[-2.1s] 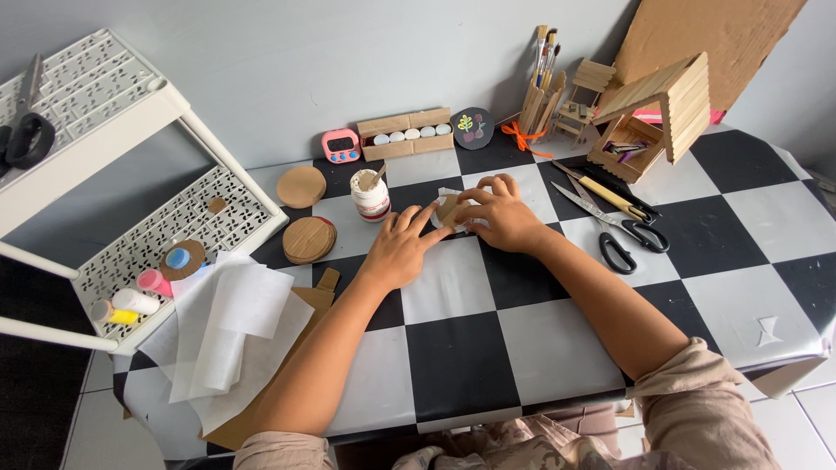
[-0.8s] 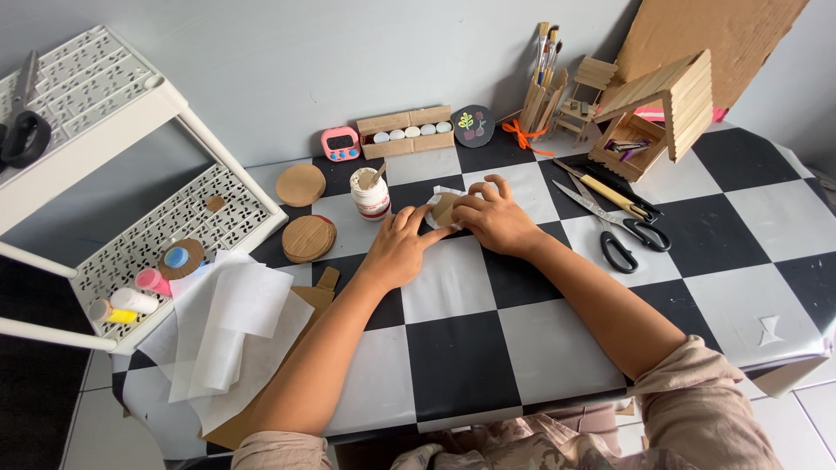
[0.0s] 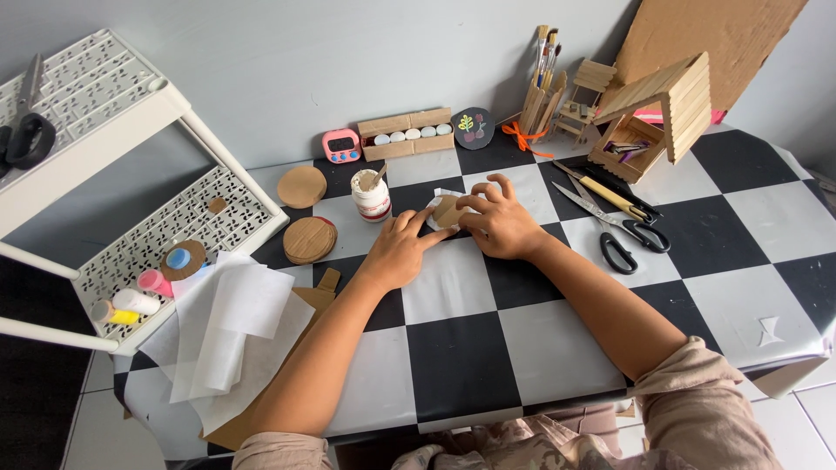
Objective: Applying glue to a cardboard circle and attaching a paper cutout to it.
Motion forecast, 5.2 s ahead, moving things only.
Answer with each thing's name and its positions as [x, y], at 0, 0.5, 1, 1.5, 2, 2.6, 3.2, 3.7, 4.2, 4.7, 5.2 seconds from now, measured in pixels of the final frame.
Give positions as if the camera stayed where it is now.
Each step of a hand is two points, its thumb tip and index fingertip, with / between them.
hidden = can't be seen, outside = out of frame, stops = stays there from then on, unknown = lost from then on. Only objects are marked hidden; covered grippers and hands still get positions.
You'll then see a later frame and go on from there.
left hand: [416, 244]/[451, 230] [416, 243]/[449, 231] [415, 244]/[449, 232] [417, 244]/[449, 231] [416, 242]/[447, 231] [416, 243]/[443, 226] [414, 244]/[437, 224] [409, 243]/[429, 206] [412, 244]/[432, 212] [411, 245]/[436, 209] [411, 242]/[434, 230]

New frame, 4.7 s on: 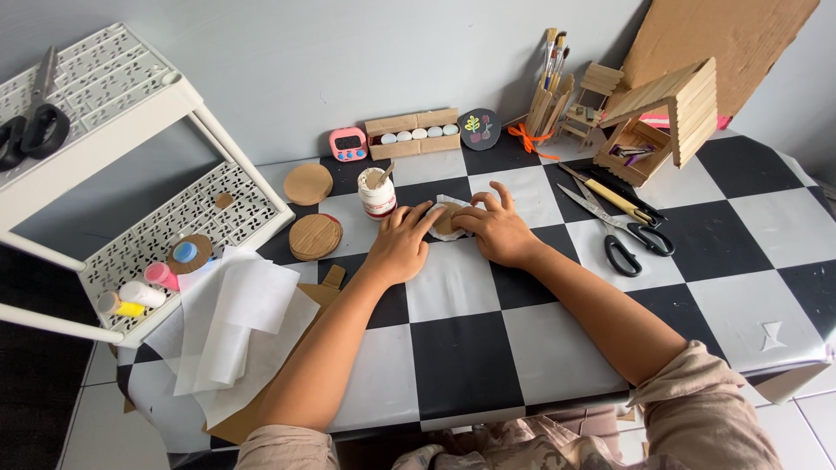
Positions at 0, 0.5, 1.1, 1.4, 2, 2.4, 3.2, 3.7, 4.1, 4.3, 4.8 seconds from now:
white glue jar: [378, 193] [378, 193] [378, 193] [378, 193] [378, 193] [378, 193] [378, 194] [421, 213] [432, 223] [434, 225] [426, 216]
wooden craft stick: [387, 172] [387, 172] [387, 172] [387, 172] [387, 172] [387, 172] [389, 177] [443, 221] [451, 229] [451, 232] [461, 217]
left hand: [415, 244]/[440, 209] [415, 241]/[438, 229] [416, 240]/[440, 229] [416, 240]/[443, 231] [416, 243]/[444, 233] [416, 244]/[444, 234] [398, 208]/[346, 173] [423, 225]/[415, 188] [428, 233]/[431, 202] [431, 234]/[437, 207] [423, 228]/[422, 193]
right hand: [473, 227]/[455, 224] [474, 224]/[456, 219] [474, 225]/[456, 220] [473, 225]/[456, 219] [473, 223]/[456, 219] [475, 219]/[461, 219] [471, 220]/[457, 217] [455, 238]/[456, 235] [451, 238]/[456, 231] [449, 240]/[455, 235] [480, 213]/[477, 215]

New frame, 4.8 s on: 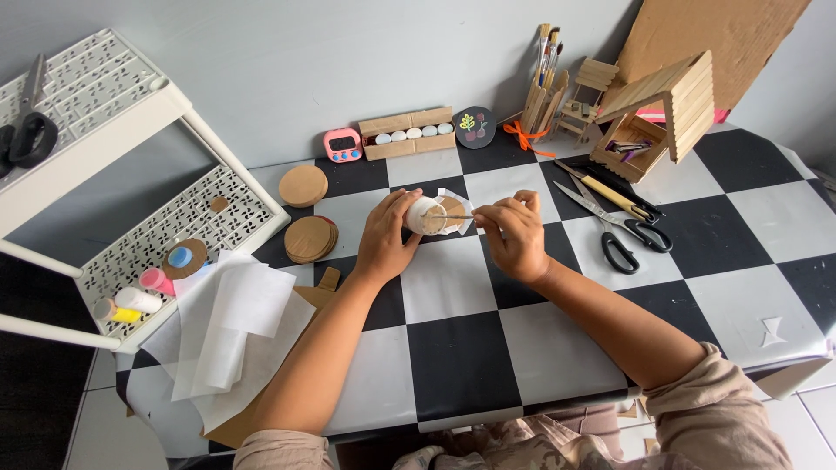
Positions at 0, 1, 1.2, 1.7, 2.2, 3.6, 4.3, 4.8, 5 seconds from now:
white glue jar: [423, 215] [385, 200] stops
wooden craft stick: [457, 217] [492, 193] [492, 198] [482, 210] [477, 215] [490, 200] [488, 201] [478, 213] [481, 212]
left hand: [420, 228]/[418, 193] [421, 237]/[433, 218] [446, 252]/[453, 232] [443, 249]/[447, 230] [435, 244]/[445, 228] [429, 243]/[446, 226] stops
right hand: [477, 212]/[473, 214] [522, 178]/[509, 180] [521, 182]/[506, 185] [511, 188]/[496, 192] [504, 192]/[489, 197] [521, 183]/[505, 187] [519, 183]/[504, 189] [503, 192]/[490, 197] [507, 191]/[494, 197]

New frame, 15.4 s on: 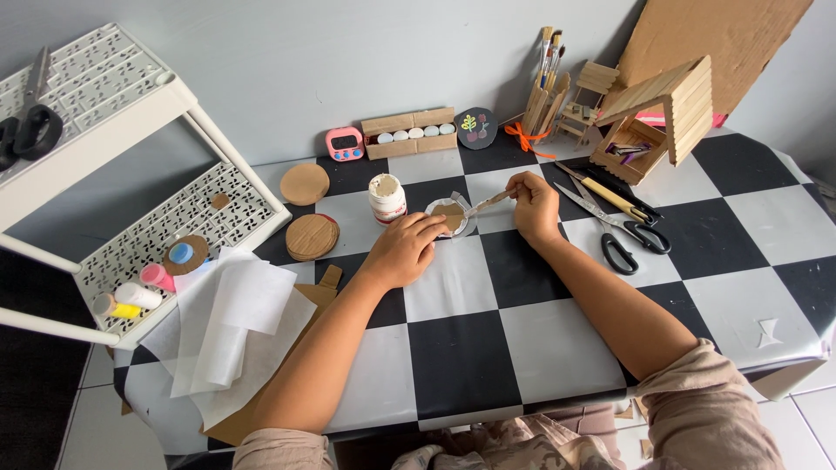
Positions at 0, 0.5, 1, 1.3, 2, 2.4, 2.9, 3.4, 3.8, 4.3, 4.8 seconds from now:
wooden craft stick: [492, 200] [478, 212] [481, 211] [492, 198] [486, 186] [419, 164] [390, 185] stops
right hand: [521, 184]/[507, 189] [502, 193]/[489, 199] [508, 191]/[495, 196] [523, 184]/[509, 187] [521, 179]/[507, 177] [450, 147]/[438, 150] [421, 199]/[418, 193] [457, 240]/[456, 227] [452, 236]/[449, 238] [458, 239]/[457, 235] [455, 236]/[458, 232]

